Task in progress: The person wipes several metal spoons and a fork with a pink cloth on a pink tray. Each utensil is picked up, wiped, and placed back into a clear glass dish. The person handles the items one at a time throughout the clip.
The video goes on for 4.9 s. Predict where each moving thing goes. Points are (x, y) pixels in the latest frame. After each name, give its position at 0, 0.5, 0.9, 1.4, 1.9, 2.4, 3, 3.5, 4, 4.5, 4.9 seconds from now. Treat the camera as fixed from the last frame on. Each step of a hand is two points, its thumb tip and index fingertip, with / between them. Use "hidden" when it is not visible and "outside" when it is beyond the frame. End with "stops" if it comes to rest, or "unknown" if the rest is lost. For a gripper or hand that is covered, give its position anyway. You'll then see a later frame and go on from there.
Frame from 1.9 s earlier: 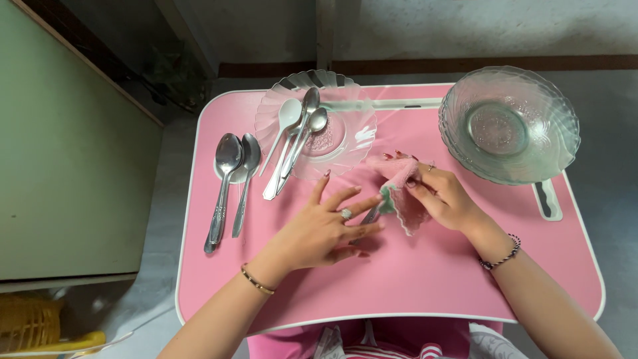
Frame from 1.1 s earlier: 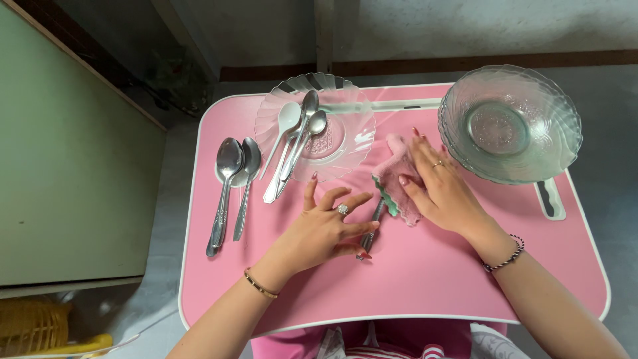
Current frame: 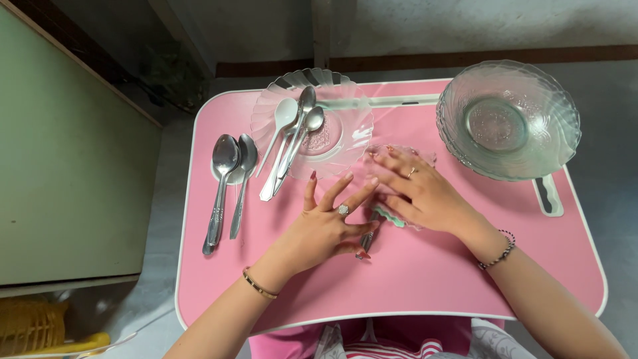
pink cloth with green edge: (397, 182) (398, 171) (398, 171) (398, 176) (397, 174) (381, 210) (378, 211) (389, 182) (374, 219) (382, 203) (391, 177)
metal spoon with pointed handle: (375, 219) (379, 204) (381, 205) (379, 209) (379, 210) (379, 201) (375, 199) (375, 209) (378, 190) (377, 206) (378, 205)
left hand: (361, 252)/(373, 227) (361, 253)/(373, 221) (363, 255)/(377, 221) (367, 255)/(380, 218) (368, 254)/(389, 219) (359, 253)/(376, 187) (359, 247)/(374, 185) (367, 251)/(360, 172) (358, 245)/(357, 173) (365, 255)/(355, 173) (371, 262)/(353, 175)
right hand: (382, 197)/(366, 170) (400, 172)/(389, 152) (400, 169)/(387, 151) (392, 180)/(383, 159) (387, 190)/(380, 156) (369, 241)/(352, 209) (364, 244)/(346, 217) (383, 209)/(372, 181) (373, 250)/(362, 232) (387, 214)/(376, 196) (399, 180)/(389, 163)

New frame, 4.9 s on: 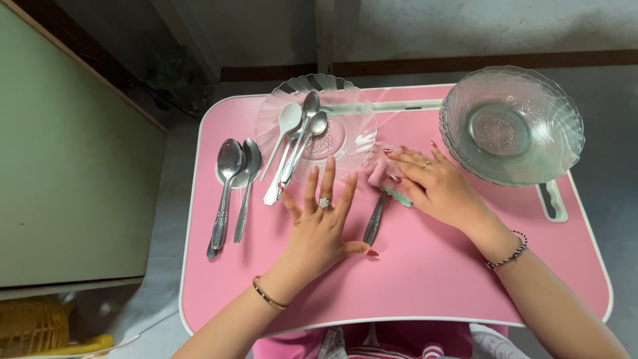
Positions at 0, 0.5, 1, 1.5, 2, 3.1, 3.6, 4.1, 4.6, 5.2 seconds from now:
pink cloth with green edge: (393, 177) (399, 163) (394, 175) (399, 163) (400, 168) (389, 187) (368, 204) (369, 202) (392, 177) (392, 174)
metal spoon with pointed handle: (380, 205) (381, 201) (379, 207) (387, 202) (383, 194) (383, 214) (378, 214) (378, 220) (378, 215) (379, 205)
left hand: (373, 262)/(354, 175) (369, 256)/(366, 202) (366, 249)/(372, 210) (365, 246)/(359, 244) (359, 227)/(363, 222) (383, 250)/(376, 251) (389, 266)/(381, 272) (398, 281)/(385, 270) (391, 272)/(382, 262) (393, 262)/(380, 251)
right hand: (401, 180)/(390, 164) (409, 166)/(405, 155) (387, 192)/(381, 153) (404, 169)/(398, 144) (401, 174)/(388, 155) (390, 196)/(371, 176) (376, 226)/(353, 213) (380, 216)/(358, 203) (386, 206)/(371, 181) (393, 187)/(381, 173)

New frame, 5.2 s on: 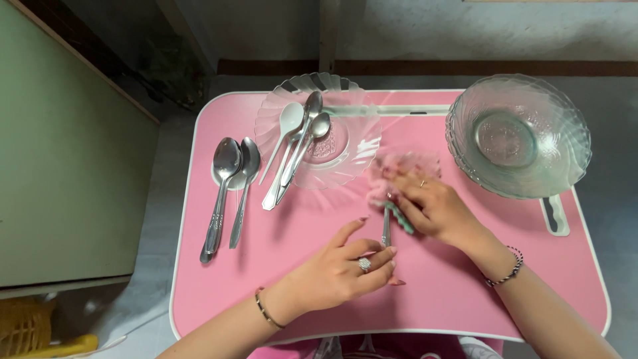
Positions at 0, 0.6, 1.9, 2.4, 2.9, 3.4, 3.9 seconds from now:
pink cloth with green edge: (399, 184) (403, 184) (388, 206) (394, 214) (411, 200) stops
metal spoon with pointed handle: (387, 219) (385, 216) (377, 235) (369, 240) (332, 193) (331, 156) (331, 145)
left hand: (400, 279)/(388, 268) (389, 281)/(386, 262) (393, 277)/(379, 259) (390, 292)/(367, 276) (338, 232)/(336, 235) (318, 202)/(325, 197) (270, 163)/(254, 142)
right hand: (399, 199)/(386, 184) (403, 190)/(388, 174) (404, 207)/(388, 192) (379, 242)/(362, 199) (392, 228)/(391, 181) stops

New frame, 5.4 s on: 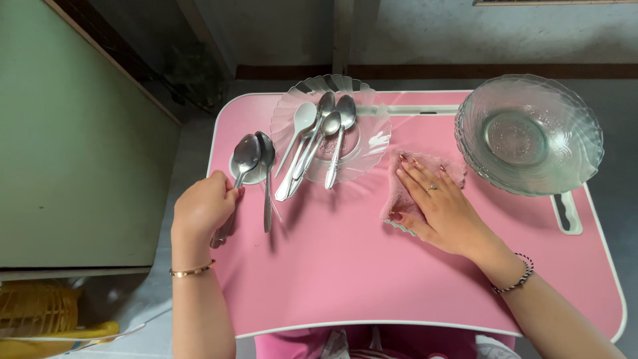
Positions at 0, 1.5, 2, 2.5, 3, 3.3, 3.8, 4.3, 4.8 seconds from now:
pink cloth with green edge: (419, 191) (443, 180) (431, 177) (432, 178) (421, 187) (418, 196) (417, 188) stops
large metal spoon with ornate handle: (236, 185) (375, 210) (381, 199) (373, 196) (385, 201) (388, 212) (400, 216) stops
left hand: (240, 194)/(231, 199) (366, 239)/(357, 182) (362, 218)/(361, 215) (355, 209)/(358, 186) (356, 218)/(371, 208) (371, 237)/(379, 221) (389, 250)/(391, 240) stops
right hand: (398, 220)/(399, 174) (461, 150)/(441, 160) (437, 168)/(434, 153) (443, 169)/(435, 152) (423, 184)/(420, 171) (411, 202)/(405, 183) (417, 197)/(408, 173) (418, 197)/(411, 176) (420, 195)/(414, 174)

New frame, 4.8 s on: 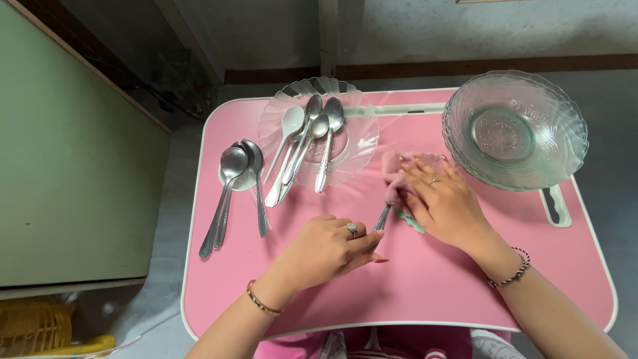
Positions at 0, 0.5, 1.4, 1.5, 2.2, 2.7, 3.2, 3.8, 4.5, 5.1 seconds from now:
pink cloth with green edge: (407, 185) (407, 188) (388, 240) (389, 240) (401, 195) (397, 209) (406, 190) (415, 180) (383, 207) (398, 195)
large metal spoon with ornate handle: (385, 213) (386, 215) (387, 202) (388, 202) (385, 223) (380, 227) (382, 221) (376, 190) (366, 202) (389, 217)
left hand: (378, 256)/(377, 238) (376, 257)/(381, 239) (376, 247)/(355, 241) (374, 244)/(359, 246) (385, 266)/(375, 259) (383, 267)/(377, 260) (385, 259)/(370, 254) (341, 214)/(344, 226) (351, 228)/(351, 231) (386, 248)/(383, 233)
right hand: (407, 195)/(400, 174) (405, 196)/(403, 180) (397, 253)/(383, 235) (399, 249)/(385, 233) (406, 203)/(400, 178) (404, 214)/(383, 206) (415, 190)/(407, 170) (421, 178)/(412, 175) (389, 222)/(378, 196) (409, 197)/(396, 181)

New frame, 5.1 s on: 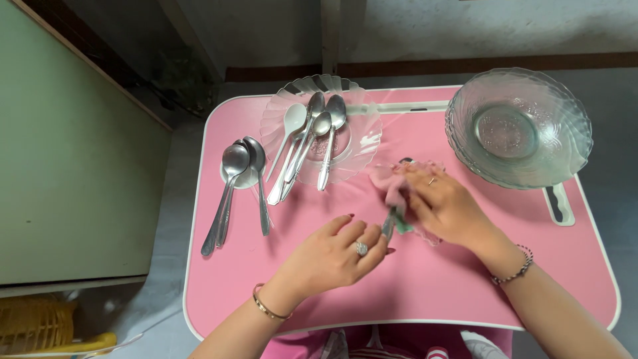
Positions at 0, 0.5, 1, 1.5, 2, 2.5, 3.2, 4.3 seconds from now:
pink cloth with green edge: (401, 194) (409, 189) (404, 187) (400, 203) (399, 205) (401, 204) (432, 183) (416, 177)
large metal spoon with ornate handle: (392, 216) (358, 202) (318, 150) (316, 142) stops
round metal soup spoon: (223, 199) (223, 199) (223, 199) (223, 199) (229, 189) (229, 189) (339, 202) (399, 205)
left hand: (389, 248)/(386, 233) (354, 275)/(332, 267) (314, 182)/(316, 176) (243, 176)/(226, 164) (225, 199)/(219, 201) (227, 197)/(218, 203) (333, 217)/(338, 196) (388, 258)/(388, 251)
right hand: (412, 196)/(398, 180) (418, 184)/(403, 172) (410, 184)/(406, 167) (398, 214)/(391, 202) (391, 223)/(390, 200) (391, 223)/(388, 201) (440, 150)/(435, 174) (408, 199)/(405, 164)

